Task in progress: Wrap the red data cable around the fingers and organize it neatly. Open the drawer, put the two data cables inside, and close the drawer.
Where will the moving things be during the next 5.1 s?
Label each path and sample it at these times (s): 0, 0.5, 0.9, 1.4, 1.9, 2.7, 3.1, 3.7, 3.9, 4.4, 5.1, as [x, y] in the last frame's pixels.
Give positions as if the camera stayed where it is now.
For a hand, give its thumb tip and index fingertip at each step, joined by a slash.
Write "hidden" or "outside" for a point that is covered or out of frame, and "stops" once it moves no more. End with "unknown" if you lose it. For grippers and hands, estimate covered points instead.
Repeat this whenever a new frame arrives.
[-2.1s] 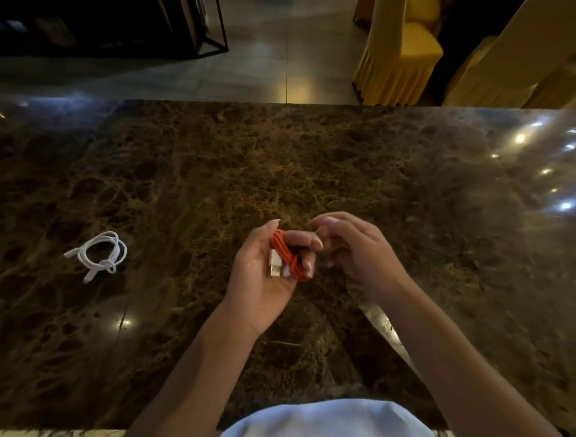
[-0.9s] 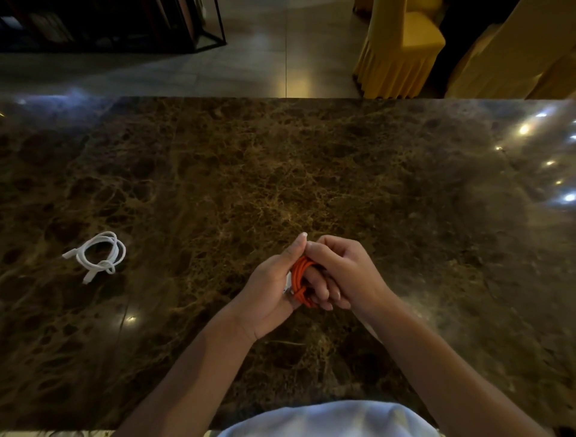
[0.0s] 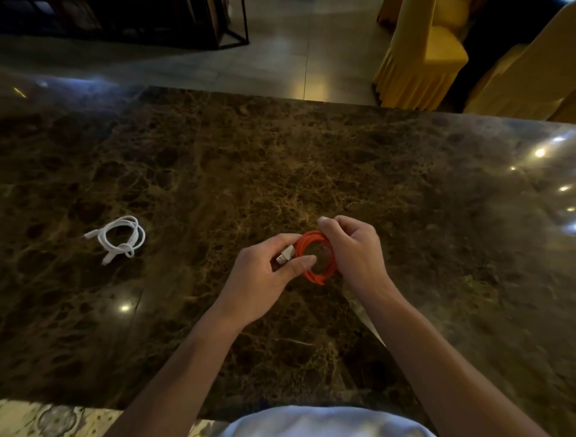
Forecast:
red data cable: [314, 258] [197, 242] [160, 244] [159, 247] stops
white drawer with black handle: hidden hidden hidden hidden hidden hidden [394, 434] [394, 434] [392, 424] outside outside
left hand: [312, 256]/[308, 236] [187, 237]/[185, 230] [148, 235]/[138, 235] [142, 241]/[114, 240] [121, 240]/[107, 238] [350, 334]/[328, 271] [394, 402]/[357, 320] [388, 429]/[352, 330] [384, 420]/[351, 329] [383, 422]/[352, 332] [374, 407]/[351, 331]
right hand: [320, 218]/[321, 244] [281, 241]/[274, 240] [289, 247]/[279, 250] [289, 250]/[279, 253] [291, 247]/[282, 250] [431, 364]/[423, 320] outside [427, 436]/[408, 429] [420, 425]/[403, 423] outside outside

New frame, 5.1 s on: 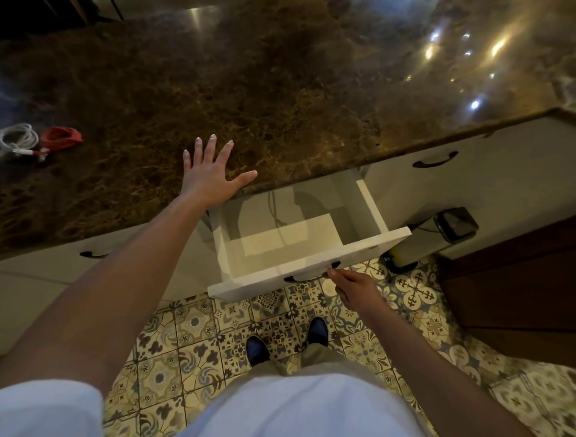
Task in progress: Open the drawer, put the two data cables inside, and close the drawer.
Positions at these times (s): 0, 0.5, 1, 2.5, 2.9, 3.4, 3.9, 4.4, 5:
red data cable: [60, 139] [60, 139] [60, 139] [58, 139] [54, 145] [87, 147] [206, 165] [302, 191] [318, 218]
white data cable: [18, 139] [18, 139] [18, 139] [17, 139] [24, 144] [22, 134] [146, 152] [247, 197] [279, 241]
white drawer with black handle: [311, 269] [311, 256] stops
left hand: [251, 172]/[228, 141] [216, 152]/[210, 141] [100, 173]/[105, 164] [7, 126]/outside [11, 132]/[11, 132] [15, 122]/[18, 122] [133, 140]/[139, 144] [233, 188]/[239, 187] [271, 232]/[275, 230]
right hand: [331, 271]/[324, 277] [325, 270]/[323, 274] [218, 216]/[222, 207] [59, 127]/[81, 128] [68, 135]/[70, 138] [102, 141]/[103, 140] [225, 160]/[221, 157] [317, 185]/[316, 184] [337, 211]/[331, 206]

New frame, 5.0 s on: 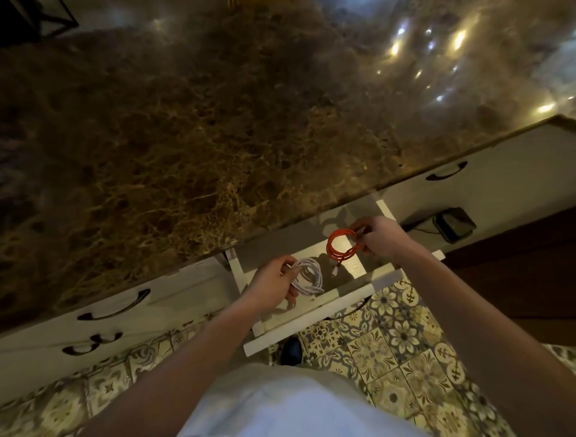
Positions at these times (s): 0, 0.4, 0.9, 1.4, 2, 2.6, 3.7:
red data cable: [343, 245] [340, 251] [331, 259] [332, 259] [335, 263] [335, 263] hidden
white drawer with black handle: [346, 303] [346, 303] [346, 303] [346, 303] [346, 303] [346, 303] [315, 238]
left hand: [297, 267]/[299, 263] [292, 260]/[296, 260] [291, 265]/[297, 266] [292, 264]/[290, 260] [308, 261]/[301, 245] [270, 199]/[259, 175] [270, 200]/[258, 171]
right hand: [362, 237]/[353, 231] [353, 239]/[346, 240] [342, 252]/[338, 253] [338, 254]/[345, 251] [345, 233]/[344, 232] [374, 314]/[364, 321] [323, 243]/[314, 252]

